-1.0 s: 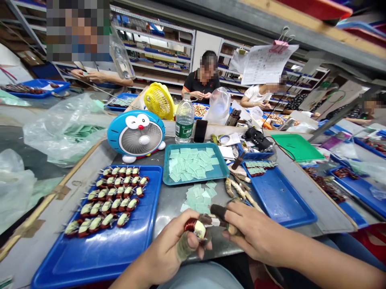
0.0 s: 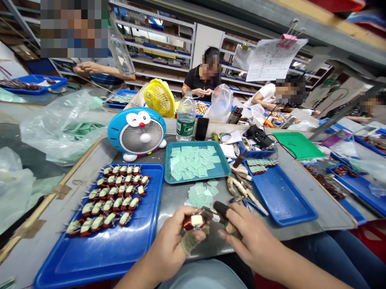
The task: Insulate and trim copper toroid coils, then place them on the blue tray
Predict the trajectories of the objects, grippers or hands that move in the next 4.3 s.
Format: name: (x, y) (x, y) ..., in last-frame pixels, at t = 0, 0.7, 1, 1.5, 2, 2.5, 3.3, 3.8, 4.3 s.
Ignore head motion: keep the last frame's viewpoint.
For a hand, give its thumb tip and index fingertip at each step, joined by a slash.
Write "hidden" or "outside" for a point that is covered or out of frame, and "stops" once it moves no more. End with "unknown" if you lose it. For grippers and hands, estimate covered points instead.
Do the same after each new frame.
copper toroid coil: (194, 222) (200, 220) (199, 218) (202, 213) (200, 225) (208, 232) (215, 233) (215, 233) (215, 223)
pliers with taped handles: (220, 219) (223, 221) (224, 217) (226, 213) (228, 216) (235, 221) (235, 226) (237, 232) (232, 225)
left hand: (202, 233)/(203, 218) (206, 232)/(208, 218) (207, 229)/(209, 211) (208, 222)/(208, 214) (200, 226)/(210, 230) (211, 233)/(217, 237) (218, 237)/(224, 240) (220, 236)/(222, 243) (228, 233)/(218, 234)
right hand: (225, 231)/(226, 230) (228, 234)/(228, 233) (234, 229)/(229, 225) (236, 221)/(232, 219) (234, 221)/(234, 219) (239, 222)/(231, 215) (241, 227)/(229, 212) (245, 230)/(231, 214) (239, 233)/(237, 233)

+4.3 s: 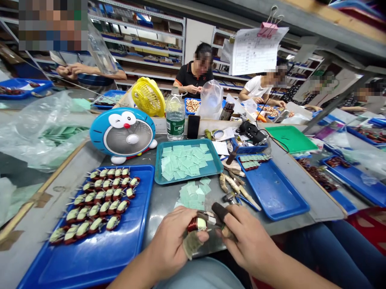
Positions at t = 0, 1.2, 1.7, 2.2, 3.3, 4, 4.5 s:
copper toroid coil: (197, 225) (162, 221) (161, 219) (160, 217) (182, 198) (200, 208) (202, 208)
pliers with taped handles: (218, 224) hidden hidden hidden (223, 205) (233, 201) (233, 202)
left hand: (209, 235)/(200, 236) (160, 224)/(172, 216) unknown

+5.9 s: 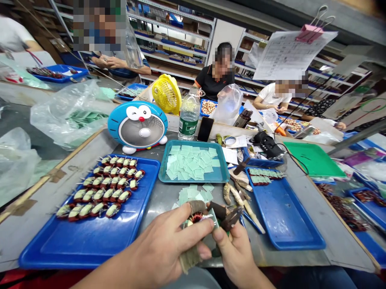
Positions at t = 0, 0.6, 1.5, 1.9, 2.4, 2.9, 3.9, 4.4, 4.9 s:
copper toroid coil: (196, 218) (199, 221) (195, 224) (200, 230) (198, 228) (195, 229) (198, 240) (200, 246) (196, 225)
pliers with taped handles: (230, 221) (233, 223) (228, 224) (230, 226) (231, 234) (226, 249) (227, 235) (231, 234) (225, 249)
small green insulating plate: (213, 218) (216, 222) (212, 222) (212, 224) (213, 228) (207, 237) (212, 238) (212, 238) (206, 233)
left hand: (206, 247)/(217, 227) (208, 243)/(220, 228) (205, 245)/(212, 230) (206, 248)/(211, 223) (203, 251)/(213, 225) (202, 238)/(204, 223) (196, 250)/(212, 237) (197, 258)/(212, 237) (201, 224)/(197, 239)
right hand: (214, 229)/(208, 211) (218, 233)/(212, 212) (213, 235)/(206, 217) (211, 235)/(208, 216) (212, 240)/(213, 220) (210, 247)/(209, 223) (216, 248)/(207, 226) (211, 254)/(206, 225) (212, 245)/(206, 226)

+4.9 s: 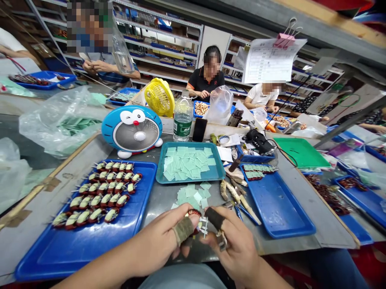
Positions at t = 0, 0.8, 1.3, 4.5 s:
copper toroid coil: (194, 219) (190, 227) (189, 227) (143, 246)
pliers with taped handles: (222, 238) (218, 233) (210, 234) (179, 212)
small green insulating plate: (204, 226) (199, 228) (197, 229) (162, 225)
left hand: (199, 216)/(196, 232) (189, 214)/(192, 238) (193, 223)/(191, 240) (147, 259)/(157, 233)
right hand: (210, 236)/(204, 219) (197, 239)/(195, 221) (193, 241)/(193, 220) (164, 235)/(170, 218)

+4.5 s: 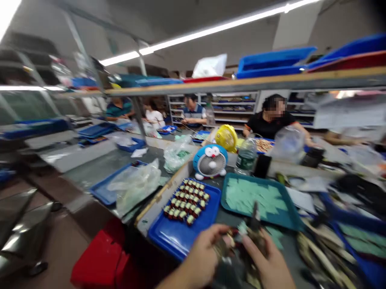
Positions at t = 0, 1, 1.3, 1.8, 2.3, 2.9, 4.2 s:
copper toroid coil: (229, 238) (233, 221) (231, 218) (231, 221) (234, 219) (238, 217) (233, 212)
pliers with taped handles: (255, 226) (254, 222) (253, 239) (248, 240) (248, 237) (253, 230) (248, 231)
small green insulating plate: (242, 229) (240, 219) (237, 217) (239, 225) (241, 228) (245, 220) (241, 221)
left hand: (236, 244)/(236, 237) (239, 223)/(240, 222) (237, 221)/(236, 219) (238, 224)/(239, 224) (241, 221)/(242, 224) (241, 216)/(245, 224) (236, 212)/(239, 217)
right hand: (245, 236)/(245, 231) (248, 227)/(246, 220) (250, 249)/(247, 233) (244, 253)/(244, 235) (243, 249)/(243, 233) (248, 247)/(246, 241) (246, 246)/(242, 234)

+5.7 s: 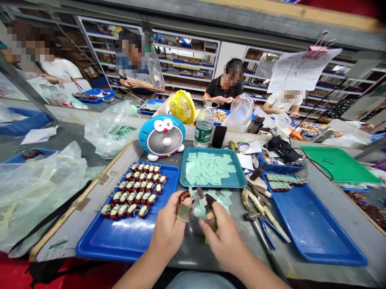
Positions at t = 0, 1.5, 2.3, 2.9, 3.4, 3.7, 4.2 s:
copper toroid coil: (186, 198) (192, 212) (192, 209) (190, 207) (185, 204) (177, 199) (180, 192)
pliers with taped handles: (207, 210) (208, 225) (209, 221) (207, 219) (203, 212) (224, 222) (228, 230)
small green insulating plate: (195, 202) (201, 218) (200, 213) (198, 216) (195, 210) (179, 190) (181, 184)
left hand: (189, 200)/(190, 196) (197, 215)/(197, 224) (196, 213)/(197, 223) (195, 209)/(195, 218) (191, 205)/(192, 209) (177, 193)/(183, 198) (178, 188)/(188, 191)
right hand: (206, 221)/(205, 214) (205, 245)/(200, 225) (204, 240)/(201, 224) (203, 236)/(200, 226) (207, 224)/(207, 221) (220, 234)/(224, 221) (222, 244)/(224, 227)

